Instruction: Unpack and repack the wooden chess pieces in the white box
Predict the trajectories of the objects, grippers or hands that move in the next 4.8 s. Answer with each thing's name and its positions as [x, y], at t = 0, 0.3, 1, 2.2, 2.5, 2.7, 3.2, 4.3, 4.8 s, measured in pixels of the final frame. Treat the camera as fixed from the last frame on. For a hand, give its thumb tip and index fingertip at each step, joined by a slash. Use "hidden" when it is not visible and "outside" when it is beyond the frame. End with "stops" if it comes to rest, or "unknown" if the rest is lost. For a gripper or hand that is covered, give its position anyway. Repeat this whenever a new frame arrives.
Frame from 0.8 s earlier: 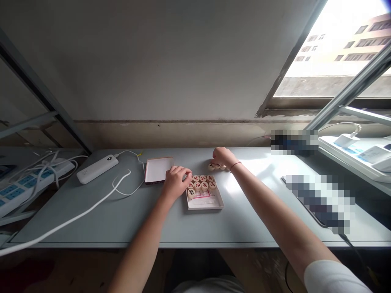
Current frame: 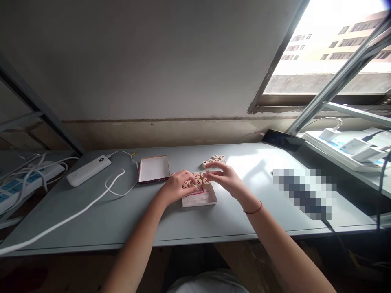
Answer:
round wooden chess piece: [203, 174] [199, 182] [193, 190] hidden hidden hidden hidden hidden hidden
round wooden chess piece: [215, 158] [215, 158] [215, 158] [202, 161] [204, 175] hidden hidden hidden hidden
left hand: [197, 188]/[196, 185] [196, 195]/[193, 192] [189, 181]/[196, 173] [203, 172]/[204, 161] [203, 184]/[203, 180] [203, 194]/[201, 193] [200, 195]/[201, 180] [196, 191]/[196, 170] [195, 195]/[198, 173]
right hand: [204, 174]/[204, 168] [205, 185]/[204, 180] [194, 189]/[194, 189] [202, 162]/[201, 160] [208, 169]/[207, 167] [210, 167]/[209, 167] [208, 189]/[205, 186] [206, 173]/[209, 175] [219, 157]/[222, 159]

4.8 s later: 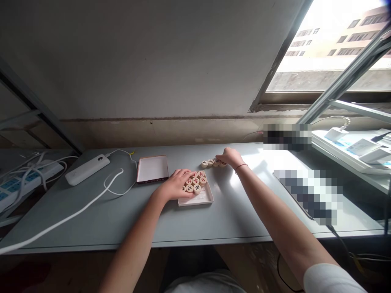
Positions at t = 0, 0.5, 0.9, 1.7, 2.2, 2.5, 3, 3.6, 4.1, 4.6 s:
round wooden chess piece: [220, 158] [200, 175] hidden hidden hidden hidden hidden hidden hidden hidden
round wooden chess piece: [205, 164] [205, 164] [205, 164] [205, 164] [205, 164] [203, 163] [193, 171] [185, 197] stops
left hand: [194, 196]/[198, 173] [205, 182]/[208, 174] [204, 193]/[204, 192] [195, 196]/[198, 174] [197, 196]/[198, 172] [194, 179]/[194, 167] [191, 179]/[194, 173] [186, 200]/[186, 201] [186, 206]/[185, 198] [187, 205]/[189, 196]
right hand: [220, 157]/[222, 159] [202, 175]/[204, 179] [215, 171]/[214, 170] [207, 191]/[205, 193] [208, 172]/[203, 169] [206, 165]/[199, 164] [194, 175]/[195, 172] [195, 176]/[195, 173] [189, 201]/[192, 199] [197, 186]/[196, 188]

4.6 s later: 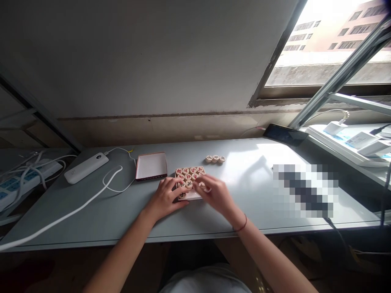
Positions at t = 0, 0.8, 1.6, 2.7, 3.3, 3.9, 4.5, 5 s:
round wooden chess piece: [209, 160] [193, 167] [189, 190] hidden [191, 187] stops
round wooden chess piece: [216, 159] [216, 159] [216, 159] [216, 159] [215, 159] [194, 171] [199, 189] hidden
left hand: [185, 200]/[187, 192] [194, 174]/[196, 164] [192, 193]/[194, 192] [194, 188]/[197, 187] [200, 193]/[199, 189] [192, 176]/[193, 169] [198, 191]/[197, 191] [198, 193]/[198, 192]
right hand: [195, 182]/[194, 184] [195, 169]/[194, 166] [201, 167]/[199, 165] [204, 170]/[202, 170] [214, 160]/[210, 157] [191, 173]/[190, 169] [208, 163]/[207, 162] [207, 172]/[208, 167]

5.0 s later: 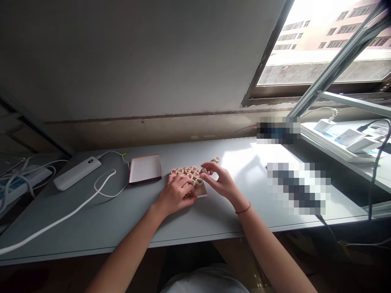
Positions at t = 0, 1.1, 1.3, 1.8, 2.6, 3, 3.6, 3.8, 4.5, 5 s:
box lid with orange printed top and white inside: [145, 169] [145, 169] [145, 169] [145, 169] [145, 169] [145, 169] [143, 169] [146, 163] [186, 170] [185, 179]
round wooden chess piece: [216, 160] [216, 160] [215, 159] [196, 170] [200, 189] [199, 189] [199, 186] [199, 186] hidden hidden
left hand: [193, 196]/[193, 195] [201, 200]/[201, 189] [205, 186]/[204, 176] [197, 175]/[198, 167] [201, 194]/[201, 193] [195, 199]/[197, 179] [174, 167]/[169, 162] [159, 164]/[160, 166] [172, 170]/[172, 169] [170, 184]/[170, 183]
right hand: [201, 174]/[202, 169] [211, 163]/[211, 157] [214, 159]/[211, 155] [197, 171]/[195, 166] [209, 166]/[207, 163] [203, 193]/[202, 192] [206, 188]/[202, 182] [207, 185]/[203, 180] [203, 173]/[199, 168] [200, 187]/[196, 180]

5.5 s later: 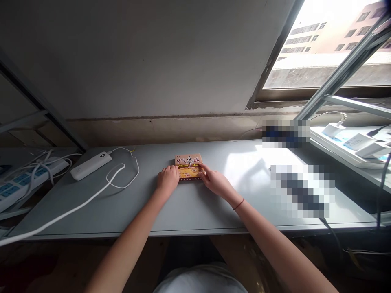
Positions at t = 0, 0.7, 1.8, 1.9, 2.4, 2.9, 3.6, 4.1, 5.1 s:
box lid with orange printed top and white inside: [189, 167] [188, 163] [190, 163] [190, 163] [190, 163] [189, 162] [162, 159] [158, 170] [157, 169]
white box base holding chess pieces: [189, 175] [188, 171] hidden hidden hidden hidden [189, 163] [188, 167] [188, 170]
left hand: [175, 168]/[175, 173] [173, 159]/[173, 166] [167, 160]/[168, 164] [167, 160]/[168, 164] [169, 159]/[172, 158] [196, 175]/[193, 159] [157, 155]/[157, 159] [170, 162]/[175, 164] [177, 157]/[178, 156]
right hand: [201, 173]/[198, 165] [199, 166]/[199, 157] [209, 159]/[210, 164] [209, 159]/[210, 164] [207, 158]/[207, 165] [204, 156]/[204, 167] [204, 161]/[200, 164] [204, 167]/[204, 174] [203, 168]/[201, 171]

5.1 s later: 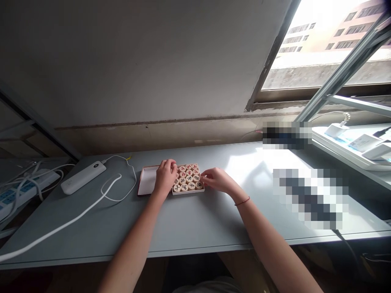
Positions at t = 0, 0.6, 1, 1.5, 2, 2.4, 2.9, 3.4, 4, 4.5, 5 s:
left hand: [175, 166]/[176, 165] [173, 163]/[175, 167] [175, 168]/[173, 171] [175, 168]/[176, 170] [185, 160]/[184, 159] [175, 162]/[177, 162] [176, 164]/[178, 165] [175, 162]/[177, 164] [172, 163]/[175, 164] [169, 168]/[172, 166] [170, 169]/[174, 167]
right hand: [203, 178]/[201, 181] [203, 156]/[200, 154] [206, 162]/[203, 159] [204, 160]/[201, 157] [190, 165]/[186, 160] [205, 157]/[204, 156] [205, 159]/[203, 157] [205, 159]/[203, 158] [204, 152]/[202, 151] [205, 153]/[205, 149] [203, 161]/[202, 158]

